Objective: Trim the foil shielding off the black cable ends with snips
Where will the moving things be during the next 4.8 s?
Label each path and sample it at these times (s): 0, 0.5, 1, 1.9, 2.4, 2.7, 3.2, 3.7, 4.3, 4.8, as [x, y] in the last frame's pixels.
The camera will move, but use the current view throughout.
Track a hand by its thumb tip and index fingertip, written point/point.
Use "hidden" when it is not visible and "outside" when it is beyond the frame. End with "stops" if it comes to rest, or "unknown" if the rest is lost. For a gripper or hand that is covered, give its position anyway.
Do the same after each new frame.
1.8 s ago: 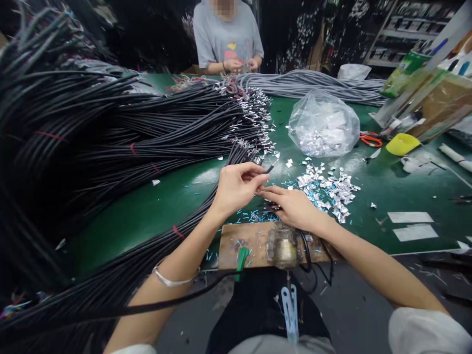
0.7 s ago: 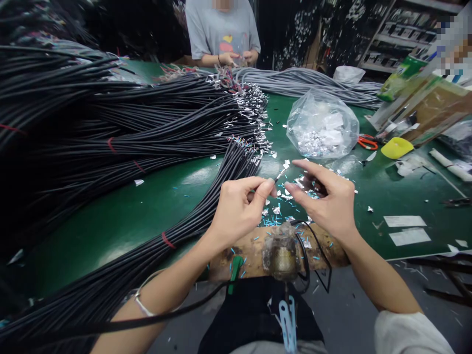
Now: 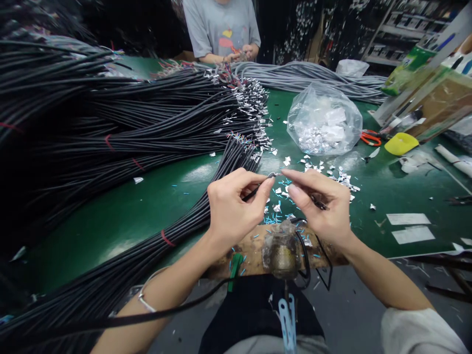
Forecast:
black cable: [269, 177] [273, 184] [264, 175] [270, 178] [273, 180] [279, 192] [278, 191] [278, 203] [276, 185] [282, 192]
black snips: [316, 200] [309, 202] [310, 206] [308, 195] [311, 194] [313, 188] [329, 191] [315, 229] [319, 184] [313, 188]
left hand: [273, 182]/[271, 185] [272, 187]/[273, 191] [264, 171]/[261, 197] [270, 176]/[267, 201] [273, 181]/[273, 194] [282, 194]/[279, 206] [279, 184]/[267, 211] [291, 199]/[265, 219] [280, 182]/[273, 202] [290, 191]/[281, 208]
right hand: [291, 190]/[280, 174] [286, 194]/[277, 166] [286, 197]/[276, 170] [283, 184]/[273, 178] [287, 181]/[278, 180] [284, 187]/[291, 193] [290, 191]/[284, 180] [299, 200]/[288, 189] [289, 182]/[284, 169] [287, 187]/[285, 186]

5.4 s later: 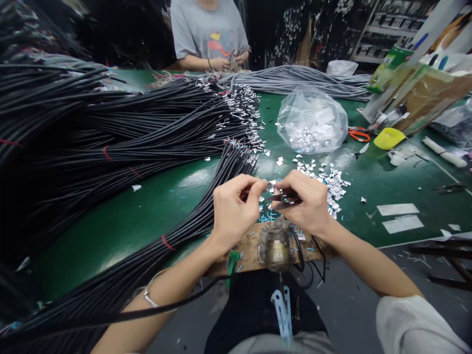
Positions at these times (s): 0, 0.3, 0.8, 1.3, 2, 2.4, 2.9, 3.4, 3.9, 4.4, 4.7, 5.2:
black cable: [265, 185] [265, 181] [269, 183] [266, 184] [262, 192] [265, 184] [254, 179] [259, 182] [258, 182] [257, 185] [265, 190] [267, 187]
black snips: [289, 197] [321, 168] [302, 184] [298, 184] [293, 185] [302, 188] [293, 178] [296, 191] [298, 191] [299, 191] [298, 179] [290, 174]
left hand: [265, 183]/[265, 195] [265, 184]/[265, 189] [271, 189]/[271, 192] [272, 190]/[266, 194] [260, 189]/[263, 193] [266, 189]/[262, 193] [257, 183]/[253, 188] [259, 186]/[256, 190] [257, 188]/[257, 182] [261, 178]/[252, 205] [267, 188]/[266, 200] [269, 190]/[267, 191]
right hand: [274, 195]/[275, 197] [292, 169]/[294, 175] [280, 181]/[273, 178] [279, 183]/[272, 182] [262, 196]/[273, 197] [276, 182]/[274, 186] [282, 177]/[272, 161] [274, 183]/[262, 178] [275, 183]/[263, 177] [277, 187]/[266, 181] [275, 184]/[276, 176] [269, 186]/[275, 193]

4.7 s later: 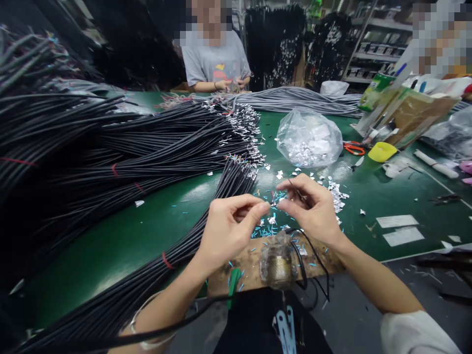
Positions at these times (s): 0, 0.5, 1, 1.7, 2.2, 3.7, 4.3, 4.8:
black cable: [267, 205] [269, 202] [264, 193] [254, 197] [256, 201] [267, 199] [266, 205] [270, 204]
black snips: [298, 194] [291, 190] [303, 192] [297, 206] [297, 207] [290, 189] [288, 203] [305, 189]
left hand: [269, 203]/[268, 215] [271, 204]/[269, 205] [267, 198]/[267, 200] [256, 198]/[253, 202] [252, 200]/[252, 205] [269, 202]/[269, 208] [271, 206]/[267, 215] [272, 208]/[267, 212]
right hand: [277, 199]/[277, 191] [271, 201]/[276, 207] [281, 191]/[283, 183] [277, 197]/[263, 197] [276, 200]/[263, 199] [275, 198]/[275, 204] [286, 204]/[276, 207] [273, 197]/[279, 197]

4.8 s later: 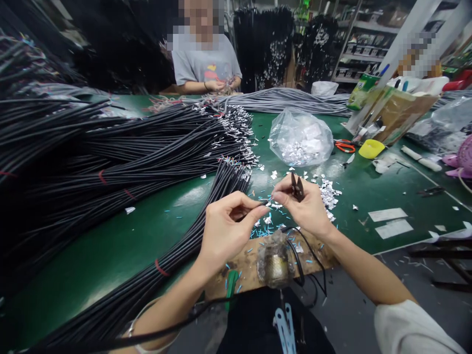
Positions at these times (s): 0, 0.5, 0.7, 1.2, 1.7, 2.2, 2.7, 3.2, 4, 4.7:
black snips: [297, 189] [320, 171] [302, 185] [284, 222] [323, 182] [325, 172] [301, 197] [300, 202] stops
left hand: [266, 208]/[261, 213] [264, 203]/[262, 221] [266, 206]/[263, 216] [261, 200]/[259, 212] [263, 202]/[260, 223] [265, 207]/[262, 214] [262, 203]/[260, 215] stops
right hand: [267, 198]/[273, 198] [298, 168]/[297, 173] [268, 196]/[275, 196] [282, 206]/[269, 206] [302, 178]/[296, 177] [313, 172]/[305, 170] [275, 197]/[271, 195] [278, 197]/[272, 197] [275, 200]/[269, 195] [275, 199]/[271, 196]

